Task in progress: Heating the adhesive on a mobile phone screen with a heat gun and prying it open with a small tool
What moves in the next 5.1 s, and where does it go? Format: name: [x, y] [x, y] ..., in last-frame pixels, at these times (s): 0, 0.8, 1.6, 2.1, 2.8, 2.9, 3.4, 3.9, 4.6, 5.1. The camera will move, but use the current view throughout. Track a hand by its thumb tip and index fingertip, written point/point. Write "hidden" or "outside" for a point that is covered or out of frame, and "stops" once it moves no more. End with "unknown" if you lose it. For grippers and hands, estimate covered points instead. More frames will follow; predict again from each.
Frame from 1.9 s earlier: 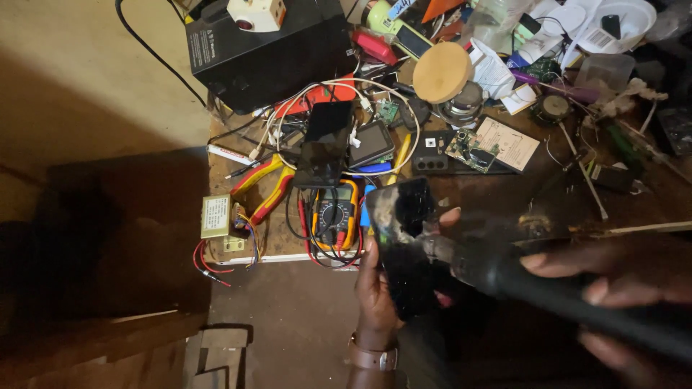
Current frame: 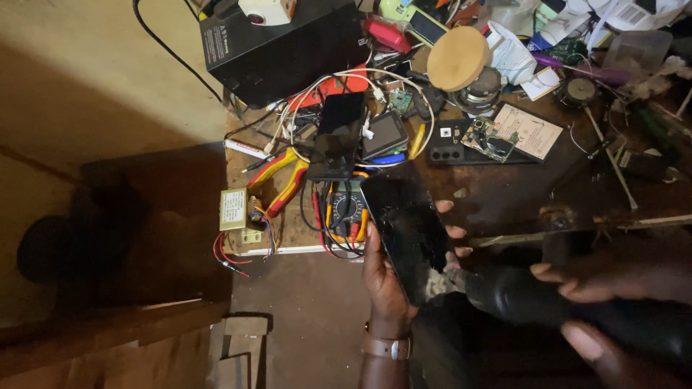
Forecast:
black smartphone with cracked screen: [411, 233] [406, 222] [407, 217] [399, 210] [401, 211] [404, 210] [419, 215] stops
black heat gun: [562, 306] [596, 314] [555, 282] [560, 272] [573, 276] [573, 274] [584, 278] [579, 280] [569, 290] [545, 326]
left hand: [369, 227]/[445, 206] [366, 221]/[427, 188] [374, 217]/[418, 179] [365, 217]/[418, 178] [365, 215]/[430, 187] [368, 214]/[430, 185] [384, 218]/[441, 189] [383, 223]/[440, 188] [381, 222]/[447, 196] [382, 219]/[450, 198]
right hand: [562, 320]/[565, 295] [560, 323]/[558, 294] [536, 285]/[538, 254] [553, 273]/[555, 247] [562, 273]/[560, 249] [564, 272]/[563, 248] [571, 281]/[569, 258] [560, 280]/[558, 254] [552, 296]/[546, 271] [514, 323]/[520, 307]

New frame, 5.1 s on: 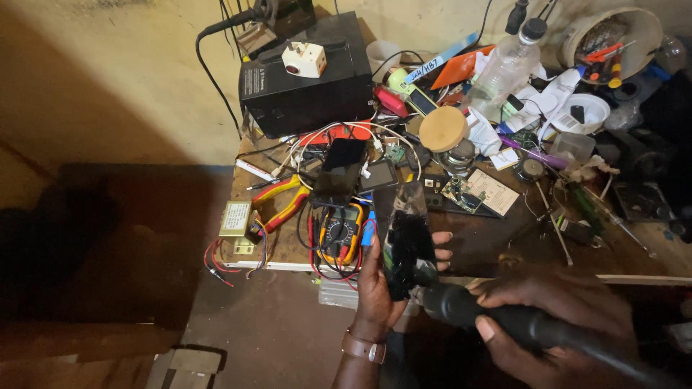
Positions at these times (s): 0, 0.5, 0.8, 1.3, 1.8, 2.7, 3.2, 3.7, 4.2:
black heat gun: [503, 319] [497, 320] [496, 320] [494, 320] [502, 305] [499, 306] [504, 299] [503, 296] [510, 291]
right hand: [480, 316]/[485, 303] [480, 318]/[481, 304] [476, 318]/[478, 304] [472, 324]/[471, 306] [491, 314]/[489, 286] [487, 313]/[487, 290] [496, 310]/[490, 275] [497, 312]/[485, 278] [507, 307]/[499, 274]

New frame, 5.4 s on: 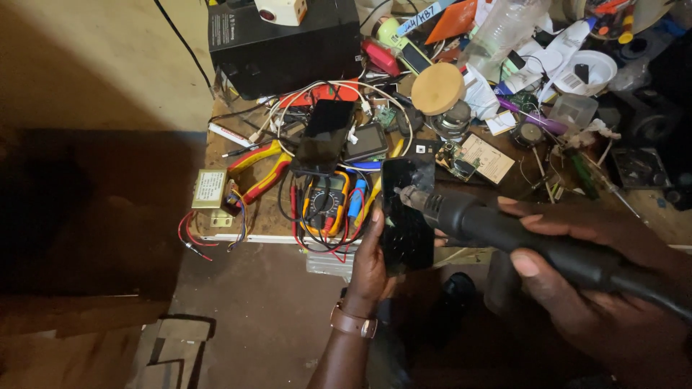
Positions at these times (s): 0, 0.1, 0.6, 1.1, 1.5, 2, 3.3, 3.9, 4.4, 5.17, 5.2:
black smartphone with cracked screen: [408, 214] [408, 214] [410, 216] [410, 218] [409, 217] [410, 217] [403, 212] [399, 212] [395, 212] [386, 208] [386, 208]
black heat gun: [519, 238] [521, 237] [523, 228] [545, 215] [561, 212] [547, 217] [556, 217] [556, 239] [550, 251] [525, 279] [525, 279]
left hand: [376, 212]/[397, 188] [376, 212]/[403, 191] [379, 213]/[423, 204] [381, 213]/[432, 200] [378, 211]/[429, 198] [379, 212]/[430, 198] [371, 211]/[428, 199] [368, 216]/[385, 194] [366, 211]/[404, 190] [351, 210]/[414, 191] [350, 210]/[414, 191]
right hand: [522, 249]/[529, 224] [523, 253]/[537, 223] [528, 249]/[547, 214] [550, 234]/[564, 205] [567, 223]/[578, 200] [550, 231]/[556, 208] [560, 220]/[568, 199] [561, 240]/[566, 223] [548, 252]/[553, 230] [520, 290]/[509, 256] [518, 290]/[509, 260]

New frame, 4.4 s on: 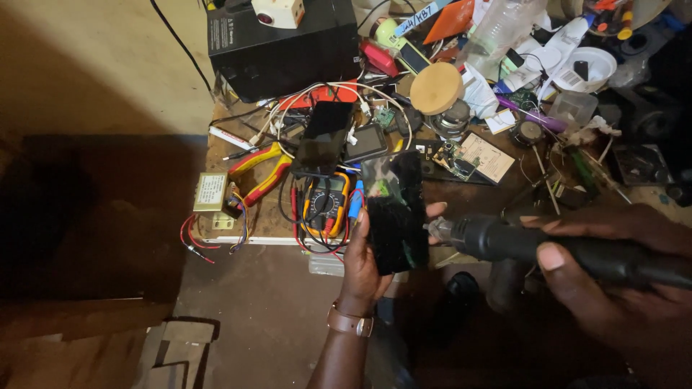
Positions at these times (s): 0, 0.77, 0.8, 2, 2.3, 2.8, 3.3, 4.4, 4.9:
black smartphone with cracked screen: [394, 213] [384, 209] [384, 209] [383, 209] [385, 209] [385, 210] [390, 209] [406, 214] [414, 218]
black heat gun: [546, 250] [522, 278] [522, 278] [492, 299] [493, 299] [495, 300] [493, 302] [513, 276] [529, 248]
left hand: [364, 212]/[403, 190] [350, 211]/[412, 192] [349, 211]/[412, 191] [341, 212]/[410, 193] [340, 211]/[416, 205] [340, 212]/[406, 190] [334, 215]/[404, 189] [351, 218]/[423, 195] [356, 220]/[402, 188]
right hand: [545, 251]/[549, 228] [517, 289]/[506, 255] [516, 290]/[506, 260] [471, 307]/[475, 285] [473, 306]/[477, 285] [479, 308]/[480, 283] [471, 307]/[475, 286] [506, 290]/[493, 255] [530, 264]/[527, 236]

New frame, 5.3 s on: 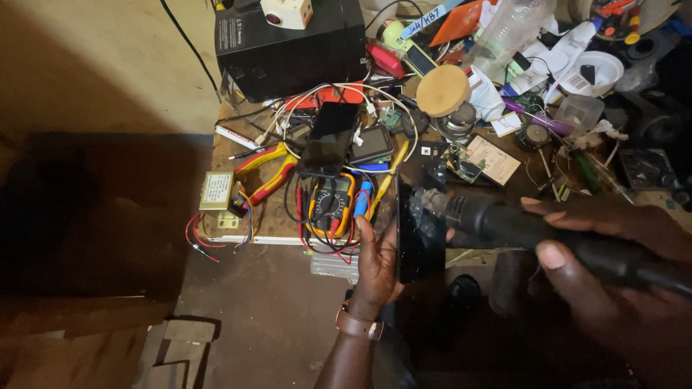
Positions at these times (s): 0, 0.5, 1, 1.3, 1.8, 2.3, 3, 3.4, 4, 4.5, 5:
black heat gun: [546, 237] [563, 223] [567, 219] [567, 219] [563, 231] [559, 234] [542, 252] [535, 257] [525, 268] [517, 283] [503, 297]
left hand: [359, 221]/[423, 197] [363, 220]/[435, 194] [370, 221]/[436, 194] [370, 222]/[446, 204] [369, 222]/[440, 208] [368, 221]/[436, 206] [365, 221]/[425, 200] [362, 219]/[425, 198] [360, 217]/[436, 197] [360, 216]/[434, 193] [351, 214]/[423, 188]
right hand: [544, 245]/[558, 224] [566, 232]/[564, 205] [575, 231]/[581, 201] [574, 228]/[588, 203] [568, 239]/[577, 214] [562, 244]/[567, 222] [544, 256]/[541, 234] [534, 263]/[531, 243] [525, 277]/[515, 241] [510, 291]/[486, 261] [489, 310]/[490, 284]

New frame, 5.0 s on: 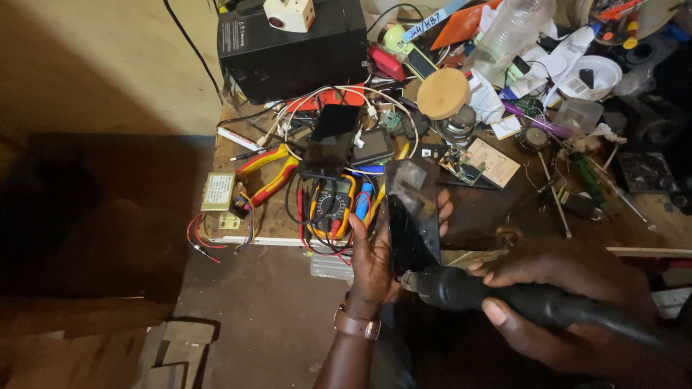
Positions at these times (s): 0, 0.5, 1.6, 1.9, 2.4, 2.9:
black heat gun: [503, 297] [509, 293] [547, 260] [576, 202] outside outside
left hand: [352, 215]/[424, 190] [348, 216]/[422, 189] [341, 214]/[414, 184] [374, 234]/[349, 211] [347, 220]/[425, 194] [349, 221]/[424, 192]
right hand: [489, 310]/[490, 284] [498, 303]/[497, 277] [538, 265]/[526, 242] [584, 201]/[580, 183] outside outside

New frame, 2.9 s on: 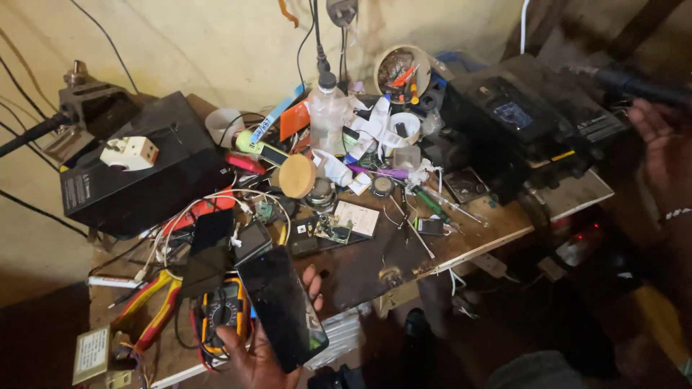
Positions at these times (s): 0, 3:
black smartphone with cracked screen: [281, 309] [258, 308]
left hand: [221, 332]/[289, 273] [199, 334]/[269, 271]
right hand: [682, 110]/[673, 99] [430, 137]/[425, 123]

